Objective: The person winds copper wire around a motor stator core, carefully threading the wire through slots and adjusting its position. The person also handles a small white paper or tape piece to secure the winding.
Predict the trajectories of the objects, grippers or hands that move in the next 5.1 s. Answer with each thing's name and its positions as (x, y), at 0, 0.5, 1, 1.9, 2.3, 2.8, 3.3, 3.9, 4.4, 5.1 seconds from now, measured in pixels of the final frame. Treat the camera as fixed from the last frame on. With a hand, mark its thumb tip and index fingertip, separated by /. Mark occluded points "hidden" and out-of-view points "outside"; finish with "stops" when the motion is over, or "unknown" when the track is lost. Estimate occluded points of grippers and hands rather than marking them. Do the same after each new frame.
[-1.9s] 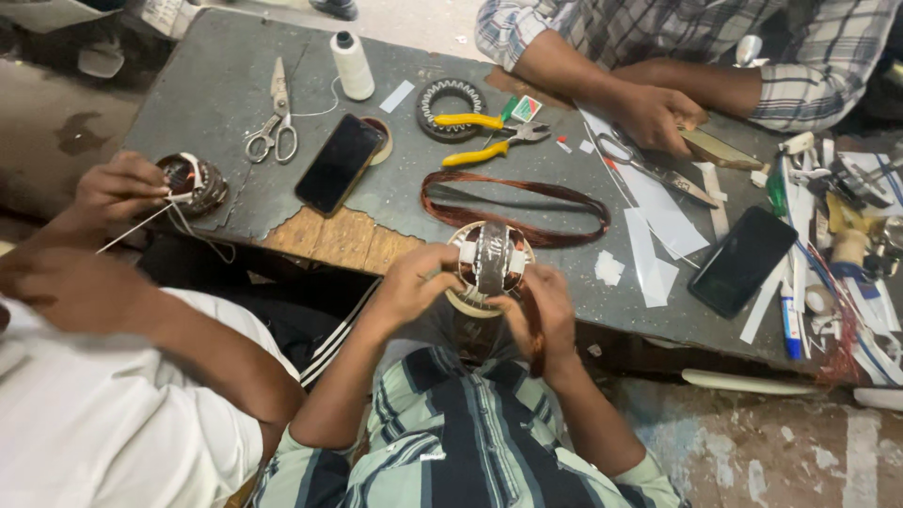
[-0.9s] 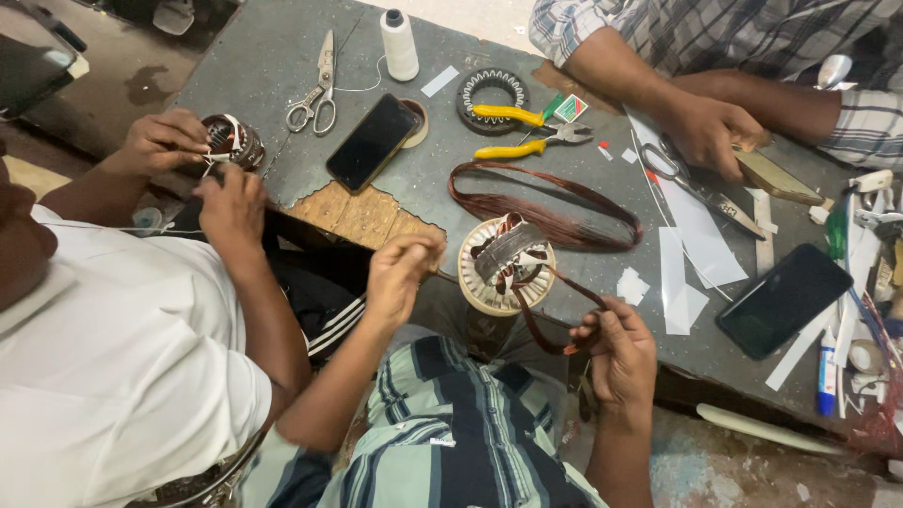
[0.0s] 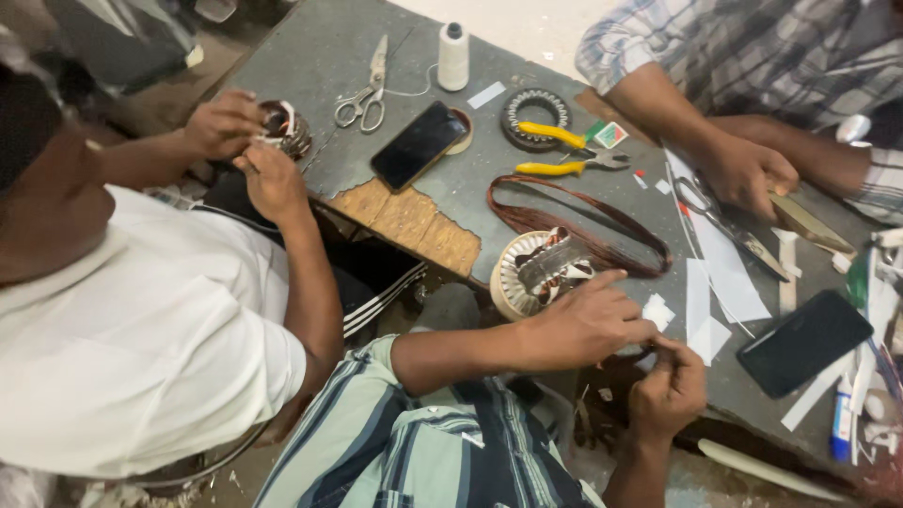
copper wire coil attached to stator: (635, 350) (627, 352) (633, 355) (626, 362) (623, 364) (628, 362) (624, 364) (623, 366) (626, 366) (590, 343)
left hand: (624, 339)/(642, 332) (623, 335)/(635, 331) (621, 335)/(644, 328) (631, 342)/(648, 338) (630, 340)/(647, 338) (628, 342)/(647, 341) (627, 341)/(647, 340) (622, 338)/(646, 337) (618, 343)/(654, 331) (567, 373)/(575, 365)
right hand: (667, 348)/(665, 342) (664, 353)/(662, 348) (658, 366)/(655, 358) (648, 381)/(654, 366) (657, 378)/(650, 376) (657, 378)/(656, 378) (642, 377)/(653, 366) (640, 393)/(646, 375) (665, 392)/(639, 375) (616, 352)/(614, 335)

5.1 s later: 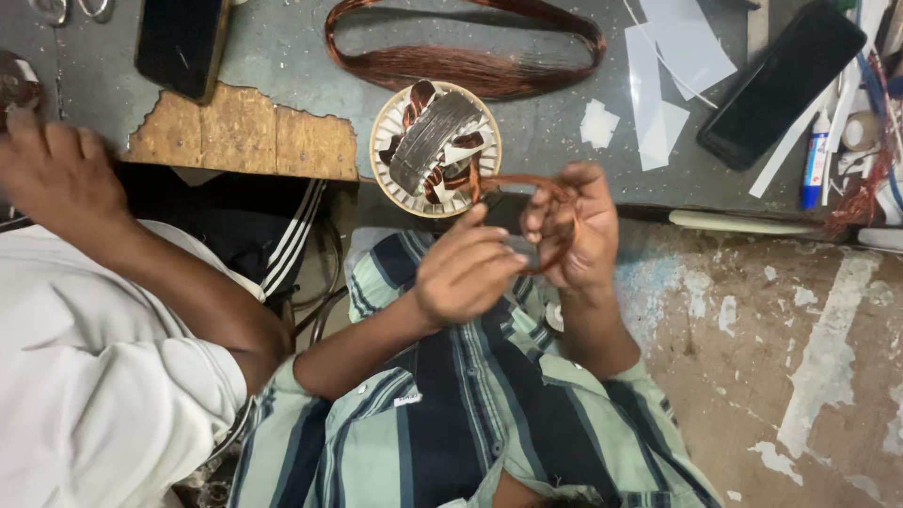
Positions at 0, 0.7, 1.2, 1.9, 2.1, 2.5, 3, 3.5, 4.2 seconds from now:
motor stator core: (433, 141) (433, 141) (433, 141) (456, 140) (450, 140) (437, 138) (440, 143) (442, 138) (433, 139)
copper wire coil attached to stator: (533, 214) (501, 211) (491, 209) (553, 182) (532, 162) (524, 163) (510, 160) (505, 148) (502, 144)
left hand: (516, 265)/(520, 257) (472, 250)/(473, 209) (449, 236)/(452, 210) (433, 196)/(403, 69) (424, 198)/(388, 92) (402, 144)/(408, 138) (424, 156)/(435, 142) (388, 141)/(389, 120) (393, 151)/(398, 129)
right hand: (567, 210)/(561, 186) (482, 243)/(491, 229) (473, 260)/(474, 226) (533, 250)/(534, 229) (508, 206)/(515, 194) (481, 191)/(490, 187) (460, 193)/(484, 197) (465, 182)/(472, 175) (458, 180)/(464, 162)

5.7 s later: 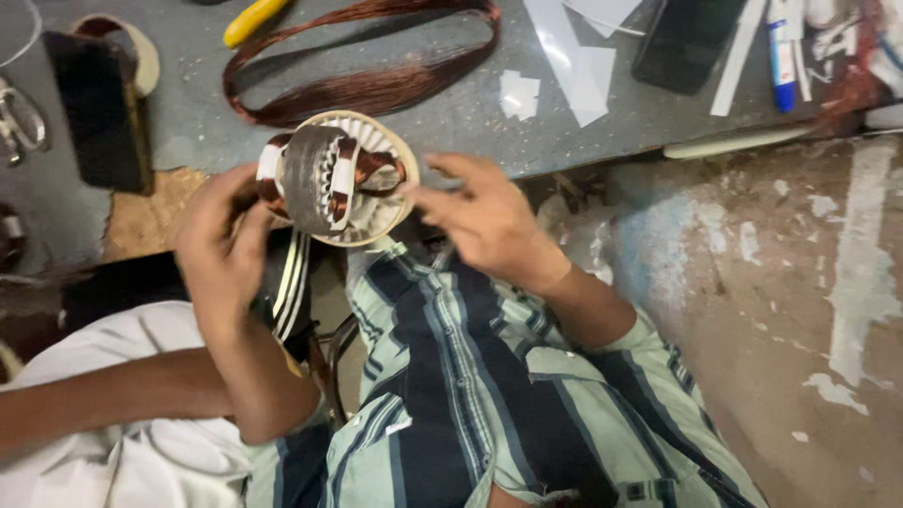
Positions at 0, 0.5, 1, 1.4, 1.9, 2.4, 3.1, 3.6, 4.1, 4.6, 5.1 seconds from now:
small white insulation paper piece: hidden (484, 132) (486, 176) (518, 109) (524, 102) (530, 213) (431, 250) (395, 217) hidden hidden hidden
left hand: (258, 209)/(253, 184) (361, 282)/(350, 264) (418, 288)/(419, 271) (430, 290)/(435, 275) (438, 289)/(442, 274) (451, 284)/(455, 270) (423, 265)/(422, 239) (244, 247)/(240, 243) (285, 194)/(285, 172) (278, 197)/(294, 168) (285, 205)/(295, 172)
right hand: (444, 207)/(413, 186) (474, 183)/(490, 116) (490, 197)/(488, 185) (533, 111)/(534, 103) (541, 106)/(544, 84) (551, 219)/(547, 212) (441, 256)/(441, 236) (418, 223)/(419, 216) (379, 197)/(381, 187) (376, 198)/(375, 182) (400, 207)/(381, 188)

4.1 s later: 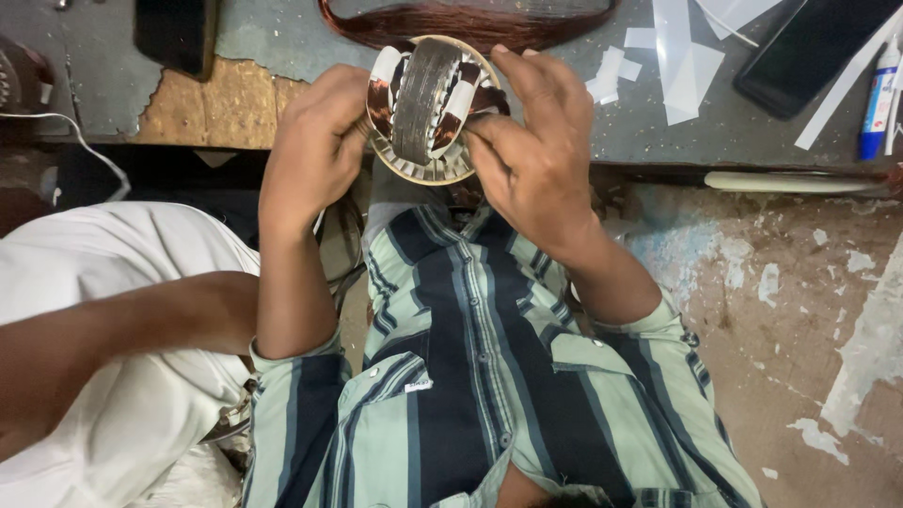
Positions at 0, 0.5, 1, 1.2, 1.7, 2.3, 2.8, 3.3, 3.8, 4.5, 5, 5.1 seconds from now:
motor stator core: (423, 100) (424, 96) (436, 100) (439, 110) (447, 109) (442, 117) (437, 125) (433, 131) (427, 138) stops
copper wire coil attached to stator: (488, 102) (489, 95) (500, 103) (503, 119) hidden hidden hidden hidden hidden hidden hidden hidden
left hand: (377, 111)/(387, 86) (365, 114)/(395, 85) (375, 123)/(401, 89) (389, 129)/(412, 112) (390, 122)/(395, 94) (415, 113)/(417, 91) (399, 126)/(397, 97) (397, 129)/(395, 100) (395, 124)/(399, 110) (391, 126)/(385, 110) (389, 122)/(387, 106) (386, 132)/(382, 107)
right hand: (473, 140)/(480, 129) (468, 141)/(475, 122) (495, 155)/(487, 129) (490, 140)/(517, 83) (498, 116)/(495, 124) (486, 125)/(492, 99) (484, 137)/(489, 102) (478, 133)/(479, 107) (480, 151)/(483, 124) stops

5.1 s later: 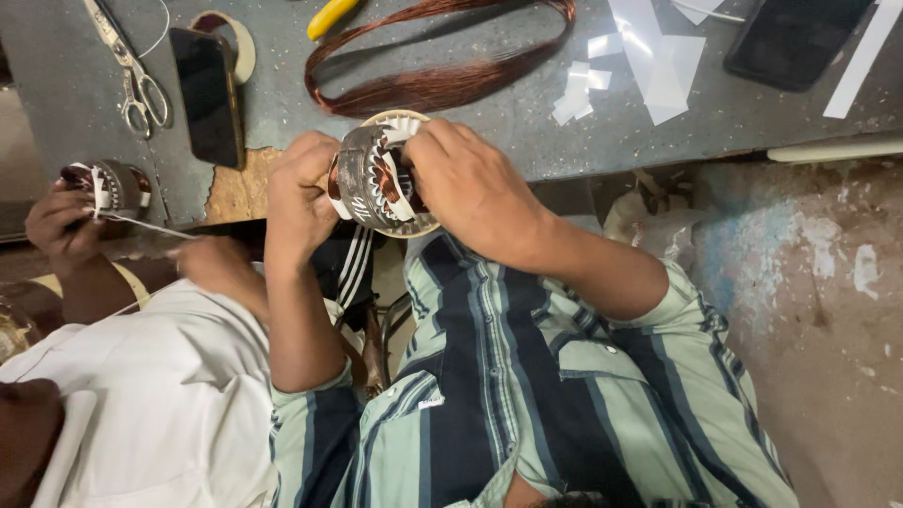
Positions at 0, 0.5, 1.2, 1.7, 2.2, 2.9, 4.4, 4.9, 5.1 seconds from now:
motor stator core: (374, 176) (375, 181) (382, 179) (381, 176) (378, 176) (373, 198) (373, 198) (392, 189) (390, 190)
small white insulation paper piece: hidden hidden hidden hidden hidden (539, 172) (469, 180) (438, 161) (436, 165)
left hand: (358, 178)/(351, 159) (357, 167)/(354, 161) (356, 174)/(353, 164) (349, 169)/(345, 177) (357, 163)/(345, 176) (367, 319)/(356, 304) (304, 207)/(307, 207) (384, 169)/(380, 161) (386, 178)/(382, 169)
right hand: (426, 174)/(415, 157) (422, 176)/(418, 162) (423, 181)/(423, 171) (418, 167)/(395, 98) (425, 157)/(386, 119) (536, 197)/(543, 184) (496, 182)/(499, 178) (455, 171)/(455, 158) (457, 174)/(457, 165)

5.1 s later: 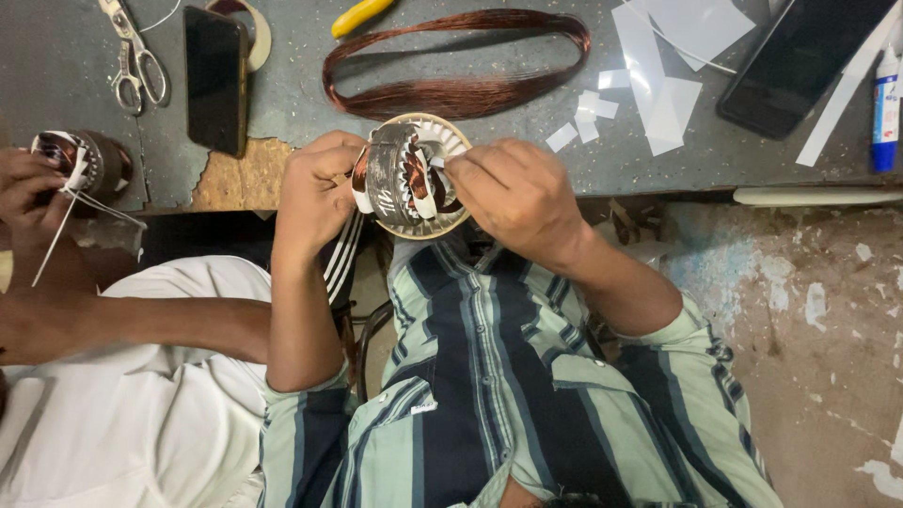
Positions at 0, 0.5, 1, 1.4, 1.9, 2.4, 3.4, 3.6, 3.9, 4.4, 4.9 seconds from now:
motor stator core: (398, 174) (406, 176) (419, 172) (399, 180) (402, 178) (412, 159) (431, 176) (439, 176) (421, 172) (398, 174) (416, 170)
left hand: (378, 175)/(374, 166) (390, 153)/(380, 145) (409, 150)/(408, 130) (374, 200)/(386, 165) (395, 182)/(400, 163) (396, 175)/(406, 161) (393, 217)/(391, 166) (398, 211)/(393, 172) (394, 201)/(388, 168) (348, 182)/(355, 155) (371, 207)/(374, 171)
right hand: (456, 174)/(459, 164) (463, 179)/(463, 163) (476, 137)/(490, 123) (490, 188)/(465, 170) (477, 198)/(480, 172) (488, 149)/(484, 144) (468, 205)/(467, 185) (457, 261)/(466, 196) (433, 237)/(455, 195) (446, 218)/(438, 196) (469, 201)/(455, 175)

